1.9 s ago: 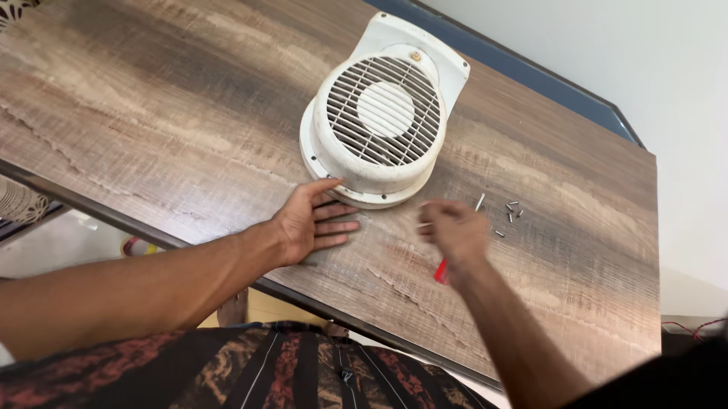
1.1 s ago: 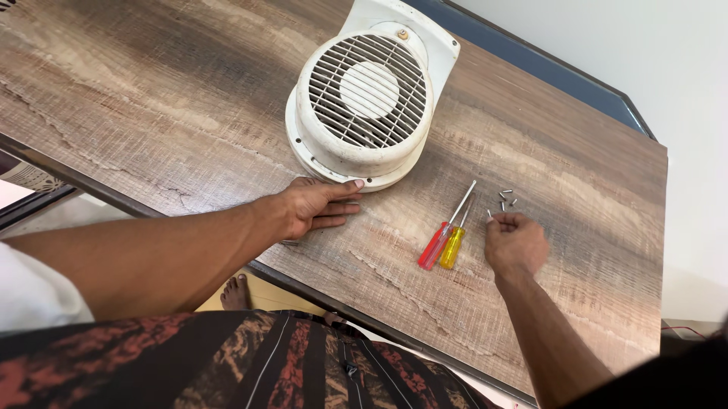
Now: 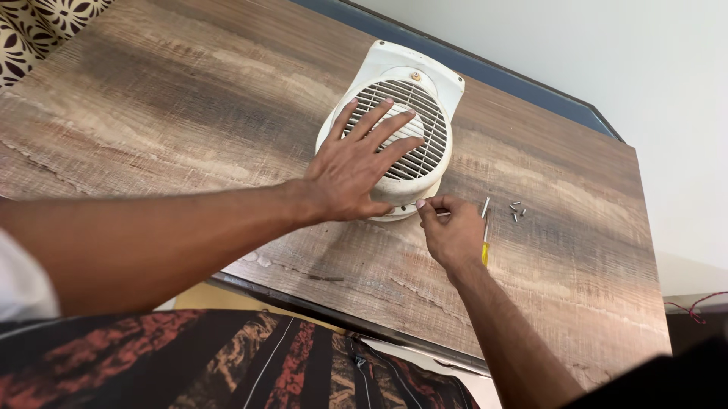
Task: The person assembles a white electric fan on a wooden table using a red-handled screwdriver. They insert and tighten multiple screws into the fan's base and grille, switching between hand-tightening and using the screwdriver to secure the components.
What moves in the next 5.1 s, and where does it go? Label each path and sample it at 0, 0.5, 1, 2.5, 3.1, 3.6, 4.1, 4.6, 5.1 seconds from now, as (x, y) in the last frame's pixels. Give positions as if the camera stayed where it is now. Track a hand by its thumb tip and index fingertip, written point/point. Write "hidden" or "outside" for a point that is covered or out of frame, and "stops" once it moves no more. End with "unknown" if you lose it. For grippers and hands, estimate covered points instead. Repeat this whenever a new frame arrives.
small metal screw: (416, 202) (405, 206) hidden hidden (401, 205) (402, 206) (402, 206) hidden hidden
right hand: (419, 203)/(424, 209) (411, 212)/(417, 214) (402, 207)/(412, 211) (402, 209)/(411, 210) (402, 214)/(413, 212) (402, 210)/(410, 210) (401, 215)/(412, 219) (403, 210)/(409, 210) (403, 206)/(413, 209)

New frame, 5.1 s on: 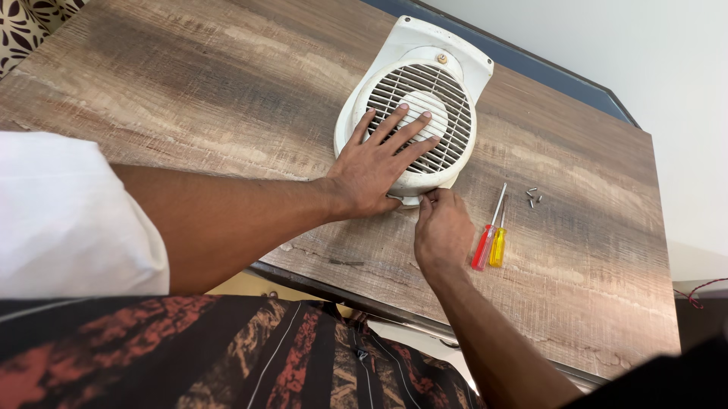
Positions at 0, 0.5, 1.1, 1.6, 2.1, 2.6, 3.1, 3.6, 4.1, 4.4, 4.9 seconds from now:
red-handled screwdriver: (490, 225) (490, 225) (490, 225) (490, 225) (481, 234) (489, 211) (509, 194) (538, 189) (512, 190) (488, 185) (484, 183)
left hand: (399, 211)/(436, 142) (401, 211)/(438, 140) (401, 212)/(438, 137) (457, 205)/(469, 196) (463, 240)/(471, 249) (473, 227)/(474, 219) (499, 205)/(483, 203) (536, 201)/(526, 223) (416, 213)/(460, 141) stops
right hand: (421, 199)/(432, 202) (423, 201)/(430, 204) (440, 210)/(446, 201) (492, 231)/(498, 234) (464, 253)/(482, 252) (475, 240)/(496, 231) (502, 230)/(507, 219) (569, 218)/(588, 202) (535, 180)/(536, 170) (504, 175)/(508, 162) (499, 173)/(504, 161)

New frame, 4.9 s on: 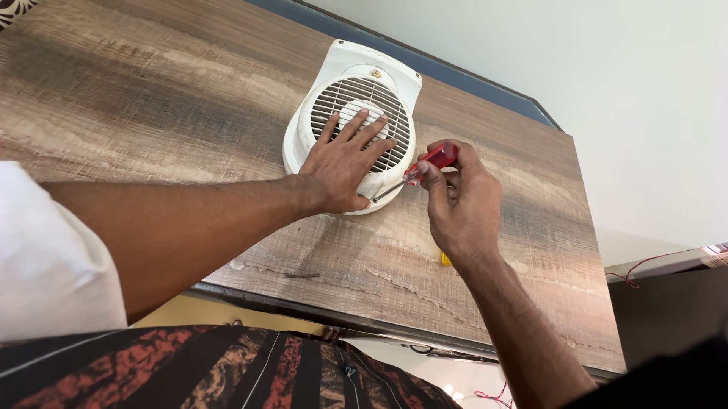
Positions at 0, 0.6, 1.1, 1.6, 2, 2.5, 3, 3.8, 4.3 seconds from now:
red-handled screwdriver: (414, 176) (411, 174) (414, 181) (422, 178) (423, 181) (415, 174) (421, 168) (423, 172) (428, 170)
left hand: (363, 210)/(393, 143) (359, 211)/(393, 149) (359, 215)/(400, 153) (377, 212)/(394, 200) (370, 208)/(395, 194) (396, 202)/(392, 192) (393, 185)/(404, 182) (393, 175)/(409, 165) (341, 199)/(325, 212)
right hand: (427, 166)/(431, 156) (412, 163)/(436, 158) (420, 158)/(442, 164) (418, 166)/(443, 169) (423, 182)/(443, 171) (417, 165)/(445, 178) (431, 166)/(451, 151) (428, 158)/(451, 163) (427, 157)/(442, 155)

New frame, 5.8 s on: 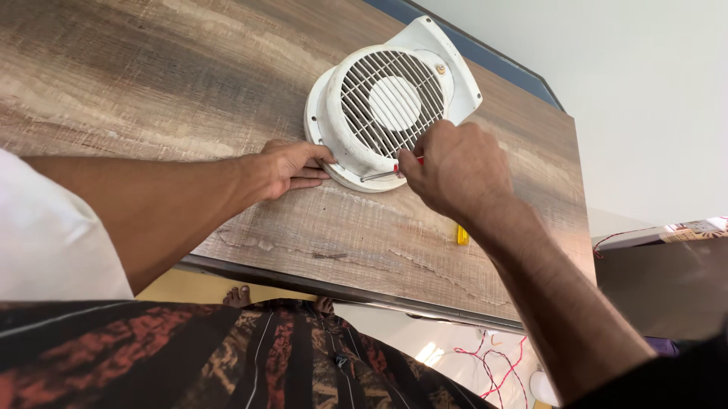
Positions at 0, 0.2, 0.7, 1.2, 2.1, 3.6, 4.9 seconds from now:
right hand: (403, 162)/(423, 169) (413, 180)/(429, 143) (410, 173)/(420, 156) (405, 158)/(423, 150) (404, 162)/(424, 157) (388, 158)/(420, 166) (407, 147)/(433, 159)

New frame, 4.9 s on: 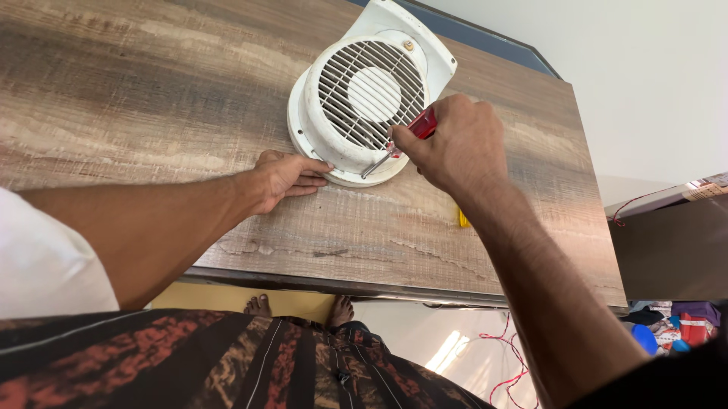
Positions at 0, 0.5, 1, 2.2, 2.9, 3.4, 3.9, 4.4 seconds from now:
white electric fan: (367, 98) (353, 92) (359, 94) (352, 100) (352, 105) (354, 104) (355, 107) (358, 101)
red-handled screwdriver: (397, 148) (406, 139) (412, 143) (458, 126) (446, 123) (450, 124) (450, 116) (446, 120)
left hand: (331, 170)/(322, 171) (344, 180)/(336, 188) (344, 180)/(330, 186) (403, 170)/(422, 134) (424, 155)/(423, 142) (424, 157)/(418, 149) (427, 152)/(417, 141) (414, 167)/(419, 138)
right hand: (398, 133)/(427, 142) (405, 127)/(408, 116) (406, 131)/(420, 134) (470, 126)/(472, 110) (450, 109)/(460, 103) (455, 112)/(471, 107) (449, 112)/(462, 83) (454, 107)/(472, 96)

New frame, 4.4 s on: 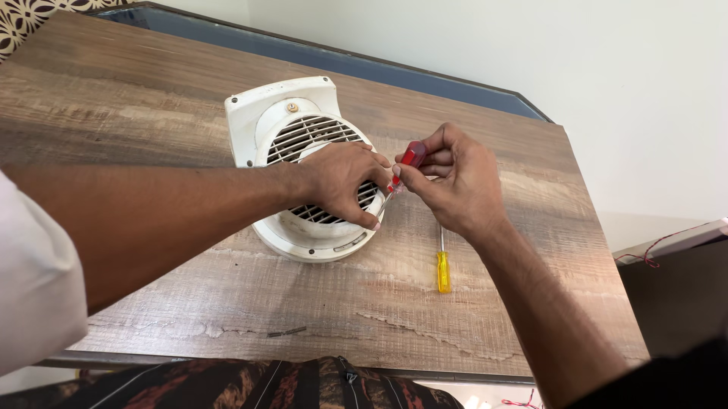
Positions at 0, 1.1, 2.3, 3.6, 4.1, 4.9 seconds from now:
red-handled screwdriver: (395, 183) (396, 186) (396, 189) (388, 195) (387, 196) (398, 195)
right hand: (401, 170)/(419, 158) (409, 180)/(403, 154) (394, 175)/(406, 166) (383, 179)/(394, 175) (381, 180)/(391, 174) (397, 183)/(405, 175)

